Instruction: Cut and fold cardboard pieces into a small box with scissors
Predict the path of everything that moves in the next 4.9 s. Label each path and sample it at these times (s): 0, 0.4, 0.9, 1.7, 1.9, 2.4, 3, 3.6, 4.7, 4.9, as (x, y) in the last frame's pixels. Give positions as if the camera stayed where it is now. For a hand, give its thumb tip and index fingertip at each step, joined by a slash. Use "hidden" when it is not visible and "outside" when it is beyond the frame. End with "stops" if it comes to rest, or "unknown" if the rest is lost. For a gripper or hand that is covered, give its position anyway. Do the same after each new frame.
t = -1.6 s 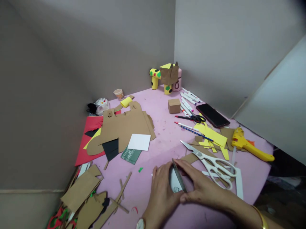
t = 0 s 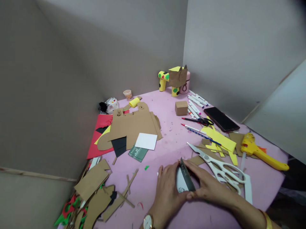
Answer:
dark green cardboard piece: (186, 175) (186, 175) (187, 176) (187, 176) (187, 175) (188, 176) (188, 176) (185, 175) (189, 182) (187, 174)
dark green cardboard piece: (138, 153) (138, 153) (139, 153) (150, 188) (155, 183) (163, 184) (165, 185) (162, 184) (159, 186) (156, 180)
left hand: (189, 196)/(181, 163) (175, 184)/(166, 159) (140, 154)/(131, 148) (153, 187)/(154, 181) (158, 190)/(162, 178) (174, 189)/(155, 169) (173, 195)/(159, 168) (172, 194)/(157, 168) (167, 192)/(167, 183) (157, 188)/(161, 172)

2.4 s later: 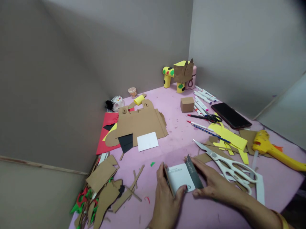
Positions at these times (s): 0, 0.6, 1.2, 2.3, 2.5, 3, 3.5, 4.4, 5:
dark green cardboard piece: (194, 173) (194, 173) (191, 172) (195, 179) (193, 171) (175, 137) (170, 135) stops
dark green cardboard piece: (169, 180) (170, 181) (167, 180) (164, 181) (161, 176) (162, 139) (163, 143) (165, 148) (167, 145)
left hand: (179, 185)/(160, 165) (178, 190)/(164, 164) (178, 190)/(162, 164) (172, 188)/(173, 179) (163, 184)/(166, 168) (160, 149)/(163, 138) (165, 144)/(166, 143) (164, 133)/(167, 128) (163, 130)/(167, 128)
right hand: (193, 197)/(186, 158) (193, 198)/(186, 158) (191, 197)/(185, 157) (202, 204)/(185, 170) (197, 176)/(192, 180) (179, 139)/(175, 134) (172, 137)/(167, 130) (164, 136)/(161, 130) (163, 131)/(161, 128)

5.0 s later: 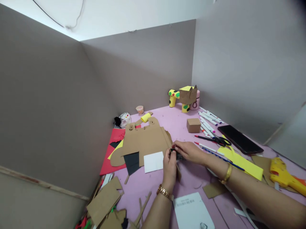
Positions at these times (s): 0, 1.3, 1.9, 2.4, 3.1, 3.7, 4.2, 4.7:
dark green cardboard piece: (179, 156) (180, 154) (176, 153) (171, 142) (178, 146) stops
dark green cardboard piece: (178, 168) (176, 171) (179, 171) (174, 160) (173, 162) (173, 162) (173, 161) (170, 155)
white printed cardboard piece with brown back: (193, 213) (194, 160) (188, 159) (180, 148) (185, 156) (184, 168) (182, 166) (181, 166)
left hand: (174, 151)/(177, 149) (173, 149)/(176, 150) (172, 147)/(176, 151) (168, 142)/(171, 145) (169, 142)/(172, 141) (170, 143)/(174, 143) (173, 146)/(174, 146) (181, 163)/(174, 145)
right hand: (174, 151)/(171, 148) (200, 161)/(200, 168) (190, 152)/(190, 158) (182, 144)/(180, 148) (188, 154)/(188, 159) (189, 163)/(190, 168) (185, 161)/(187, 166) (185, 162)/(187, 167)

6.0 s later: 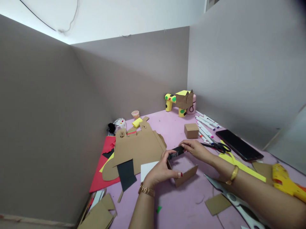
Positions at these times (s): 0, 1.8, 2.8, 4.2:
plain white cardboard piece: (148, 170) (149, 142) (190, 156) (192, 157)
right hand: (180, 146)/(178, 144) (150, 137)/(149, 133) (197, 143)/(188, 142) (192, 143)/(180, 142)

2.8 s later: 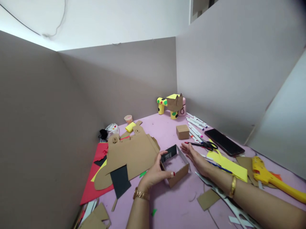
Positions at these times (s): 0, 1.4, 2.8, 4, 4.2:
white printed cardboard piece with brown back: (179, 176) (179, 176) (190, 196) stops
left hand: (173, 176)/(167, 153) (172, 171)/(154, 147) (174, 175)/(161, 151) stops
right hand: (188, 144)/(180, 144) (184, 144)/(173, 144) (178, 148)/(174, 144) stops

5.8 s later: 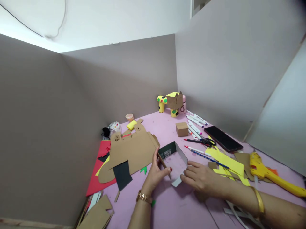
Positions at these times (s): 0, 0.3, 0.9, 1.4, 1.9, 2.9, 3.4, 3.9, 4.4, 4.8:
dark green cardboard piece: (167, 151) (167, 150) (167, 150) (167, 149) (167, 149) (167, 150) (168, 150) (170, 157) (170, 160) (170, 160)
white printed cardboard piece with brown back: (179, 181) (178, 176) (177, 171) (176, 167) (177, 172) (177, 171) (177, 169) (176, 168) (175, 168) (179, 163)
left hand: (170, 168)/(158, 147) (171, 168)/(158, 147) (170, 170)/(158, 147) (169, 170)/(158, 147) (168, 171)/(157, 147) (167, 170)/(157, 147) (175, 176)/(158, 148) (174, 173)/(160, 149) (174, 172)/(161, 149) (167, 168)/(156, 149)
right hand: (187, 179)/(182, 181) (183, 171)/(180, 172) (179, 164)/(176, 165) (180, 164)/(176, 168) (182, 166)/(178, 171) (183, 166)/(177, 170) (182, 165)/(176, 169) (184, 167)/(177, 171) (177, 164)/(174, 167) (181, 160)/(180, 163)

